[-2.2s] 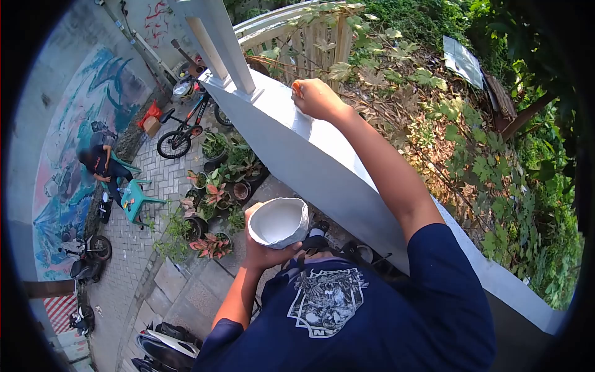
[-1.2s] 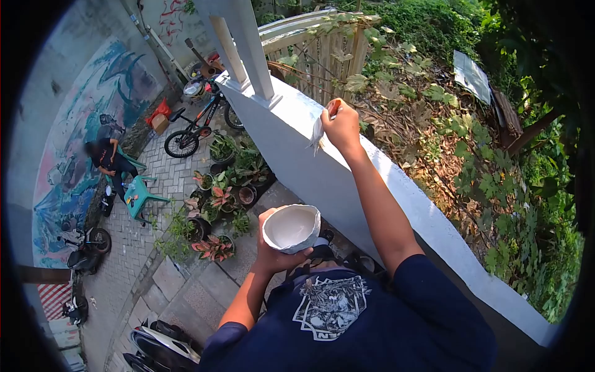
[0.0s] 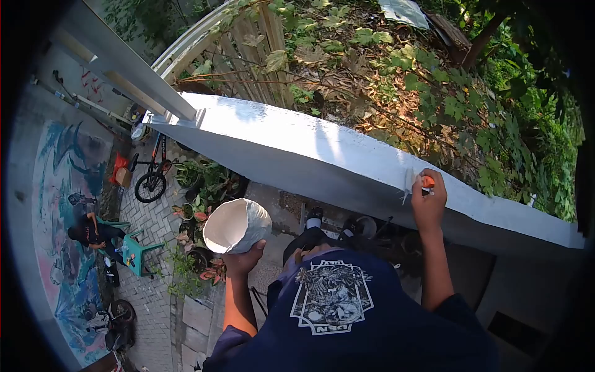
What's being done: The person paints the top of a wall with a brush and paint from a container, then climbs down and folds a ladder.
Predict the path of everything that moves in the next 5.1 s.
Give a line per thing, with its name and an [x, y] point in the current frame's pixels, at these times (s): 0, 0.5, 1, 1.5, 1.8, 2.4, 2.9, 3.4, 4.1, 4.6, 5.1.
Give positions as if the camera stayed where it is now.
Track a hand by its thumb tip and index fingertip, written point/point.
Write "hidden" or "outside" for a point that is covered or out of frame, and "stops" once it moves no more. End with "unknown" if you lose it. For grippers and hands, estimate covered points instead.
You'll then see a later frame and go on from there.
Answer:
paint-coated plastic container: [237, 227] [227, 239] [237, 227] [244, 225] [230, 246] [230, 247] [236, 241] [230, 246] [245, 222] [239, 231] [234, 238]
orange-tipped paintbrush: [417, 182] [236, 123] [361, 166] [371, 170] [264, 132] [234, 116] [242, 115] [219, 115] [329, 138] [298, 120] [273, 99]
left hand: [264, 241]/[237, 222] [254, 248]/[227, 233] [264, 241]/[240, 224] [272, 241]/[245, 220] [261, 255]/[239, 236] [261, 256]/[234, 238] [266, 253]/[233, 230] [260, 257]/[223, 236] [274, 237]/[241, 213] [270, 242]/[233, 221] [265, 248]/[225, 230]
right hand: [419, 178]/[422, 174] [237, 122]/[242, 116] [370, 167]/[373, 166] [373, 169]/[376, 164] [265, 127]/[265, 122] [230, 119]/[234, 115] [240, 119]/[245, 114] [213, 114]/[217, 109] [325, 139]/[329, 136] [294, 126]/[298, 122] [273, 92]/[278, 90]

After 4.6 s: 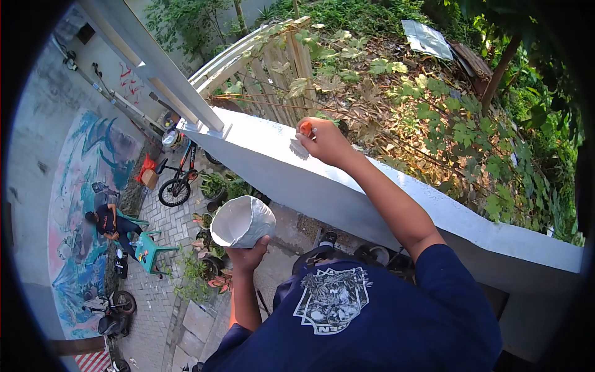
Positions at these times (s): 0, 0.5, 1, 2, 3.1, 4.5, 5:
paint-coated plastic container: [243, 222] [238, 228] [257, 212] [272, 210] [285, 226] [308, 216] [313, 210]
orange-tipped paintbrush: [303, 137] [286, 119] [457, 221] [406, 190] [410, 193] [417, 189] [496, 240]
left hand: [267, 235]/[239, 213] [262, 241]/[232, 221] [280, 226]/[252, 205] [292, 228]/[272, 207] [311, 245]/[283, 217] [327, 237]/[306, 208] [331, 233]/[312, 203]
right hand: [299, 141]/[303, 138] [286, 113]/[291, 111] [462, 216]/[463, 215] [408, 191]/[410, 183] [408, 192]/[411, 189] [418, 189]/[420, 185] [496, 235]/[497, 234]

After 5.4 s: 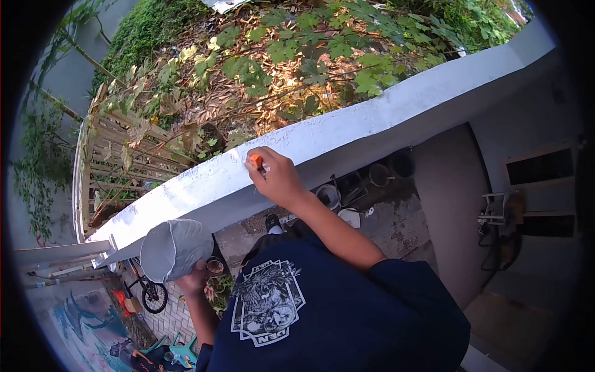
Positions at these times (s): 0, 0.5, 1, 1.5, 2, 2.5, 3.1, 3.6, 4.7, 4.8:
paint-coated plastic container: [177, 250] [186, 243] [191, 241] [199, 234] [197, 232] [205, 225] [195, 238] [196, 236] [190, 246] [190, 243]
orange-tipped paintbrush: [253, 164] [400, 106] [331, 141] [333, 127] [409, 123] [343, 159] [366, 126] [356, 115] [330, 138] [299, 142]
left hand: [202, 258]/[176, 242] [208, 253]/[179, 234] [213, 249]/[183, 230] [224, 245]/[195, 223] [221, 244]/[195, 222] [227, 239]/[198, 213] [221, 248]/[194, 227] [223, 246]/[193, 222] [217, 253]/[194, 235] [217, 251]/[194, 233]
right hand: [255, 160]/[258, 154] [399, 103]/[401, 101] [330, 146]/[329, 137] [347, 133]/[346, 128] [407, 135]/[410, 128] [356, 152]/[356, 148] [367, 125]/[368, 120] [363, 104]/[365, 105] [330, 138]/[329, 130] [295, 149]/[294, 142]

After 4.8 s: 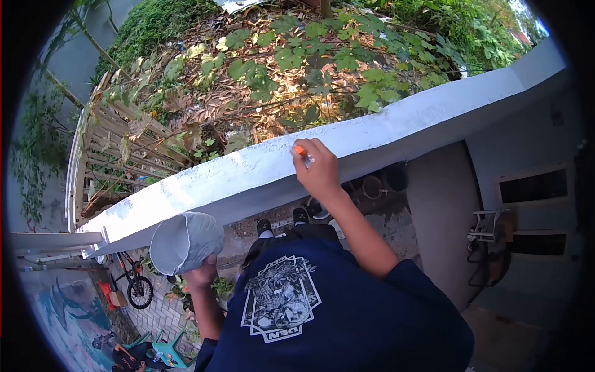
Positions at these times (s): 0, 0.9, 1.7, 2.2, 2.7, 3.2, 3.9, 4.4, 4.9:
paint-coated plastic container: [187, 243] [195, 252] [189, 250] [209, 241] [234, 232] [258, 224] [254, 227] [252, 228] [282, 207]
orange-tipped paintbrush: [302, 152] [337, 155] [335, 148] [429, 124] [383, 136] [470, 107] [461, 107] [399, 131] [424, 161]
left hand: [214, 253]/[191, 234] [220, 266]/[186, 243] [213, 267]/[169, 239] [234, 258]/[213, 233] [255, 251]/[227, 218] [278, 249]/[254, 211] [278, 252]/[257, 219] [274, 250]/[250, 216] [300, 235]/[269, 186]
right hand: [297, 159]/[298, 151] [336, 156]/[337, 150] [336, 148]/[339, 141] [429, 122]/[432, 117] [387, 134]/[390, 131] [466, 107]/[468, 104] [462, 101]/[464, 100] [402, 130]/[405, 126] [488, 172]/[475, 151]

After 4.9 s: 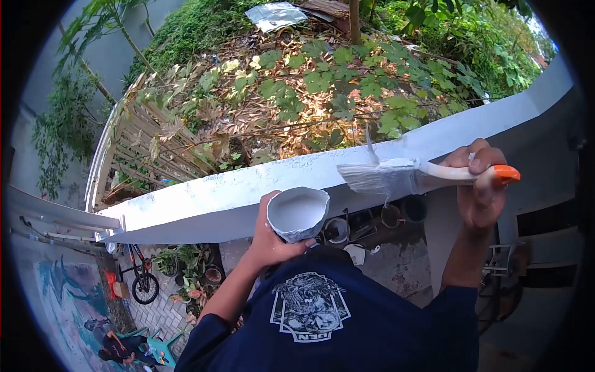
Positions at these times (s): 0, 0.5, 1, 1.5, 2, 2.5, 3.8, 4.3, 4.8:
paint-coated plastic container: [297, 215] [308, 224] [309, 229] [309, 213] [318, 211] [315, 218] [309, 215] [315, 219] [328, 216]
orange-tipped paintbrush: [423, 174] [317, 220] [300, 220] [340, 230] [360, 234] [492, 102] [411, 134] [494, 106] [435, 126]
left hand: [311, 243]/[288, 195] [317, 252]/[296, 199] [315, 258]/[295, 202] [321, 252]/[308, 185] [333, 250]/[312, 179] [330, 254]/[311, 193] [326, 244]/[300, 198] [331, 246]/[307, 201] [344, 245]/[320, 198]
right hand: [481, 182]/[471, 165] [335, 241]/[324, 216] [317, 237]/[305, 215] [346, 254]/[348, 242] [378, 271]/[371, 273] [511, 97]/[504, 89] [410, 135]/[413, 132] [490, 109]/[490, 105] [437, 118]/[441, 122]

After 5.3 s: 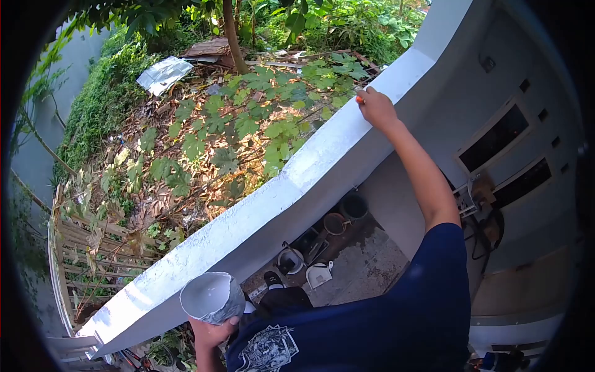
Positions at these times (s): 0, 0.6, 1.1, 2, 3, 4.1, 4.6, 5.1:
paint-coated plastic container: [212, 299] [217, 291] [216, 290] [211, 292] [212, 291] [203, 299] [191, 309] [182, 321]
orange-tipped paintbrush: [360, 100] [389, 94] [323, 165] [302, 153] [289, 173] [293, 193] [284, 254] [321, 267]
left hand: [236, 318]/[207, 286] [242, 313]/[211, 279] [238, 310]/[210, 277] [233, 313]/[204, 280] [231, 309]/[205, 279] [224, 318]/[198, 288] [211, 330]/[189, 296] [201, 344]/[179, 305]
right hand: [362, 101]/[361, 97] [388, 91]/[389, 89] [324, 162]/[323, 159] [305, 143]/[307, 141] [293, 176]/[293, 170] [310, 174]/[305, 180] [320, 244]/[304, 252] [329, 246]/[323, 245]

